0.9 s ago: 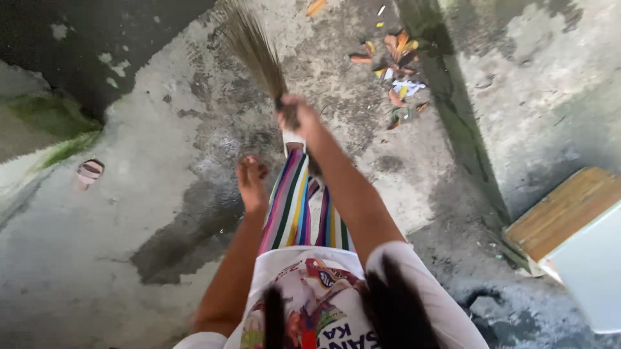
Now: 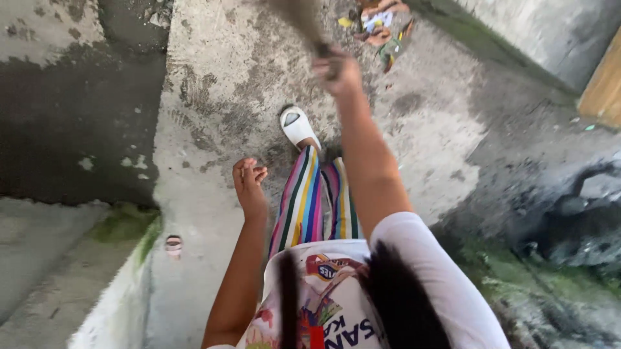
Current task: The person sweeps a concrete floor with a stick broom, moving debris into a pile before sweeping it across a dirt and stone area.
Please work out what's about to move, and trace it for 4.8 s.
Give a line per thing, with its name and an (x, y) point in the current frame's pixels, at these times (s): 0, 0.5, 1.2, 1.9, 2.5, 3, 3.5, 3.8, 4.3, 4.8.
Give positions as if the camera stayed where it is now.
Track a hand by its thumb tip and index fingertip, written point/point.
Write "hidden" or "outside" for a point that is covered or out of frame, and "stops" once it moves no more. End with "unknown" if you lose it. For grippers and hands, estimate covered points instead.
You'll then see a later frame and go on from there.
stick broom: (309, 29) (341, 103) (381, 134) (434, 221) (477, 162) (528, 262) outside outside outside outside
left hand: (246, 166)/(250, 161) (278, 159)/(282, 155) (356, 178)/(357, 172) (422, 189)/(421, 188) (426, 174)/(425, 171) (530, 234)/(526, 230) (592, 276)/(585, 272) outside outside outside
right hand: (333, 47)/(323, 49) (361, 142)/(352, 144) (395, 151)/(390, 151) (429, 224)/(424, 219) (461, 193)/(450, 192) (521, 274)/(514, 270) (603, 323)/(602, 317) outside outside outside

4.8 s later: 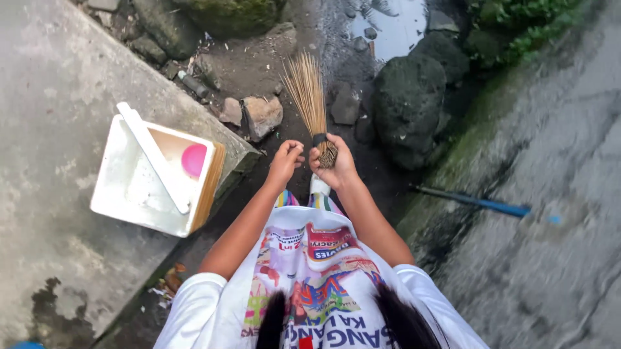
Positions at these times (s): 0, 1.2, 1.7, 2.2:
stick broom: (311, 110) outside outside outside
left hand: (299, 148)/(302, 147) outside outside outside
right hand: (330, 136)/(318, 145) outside outside outside

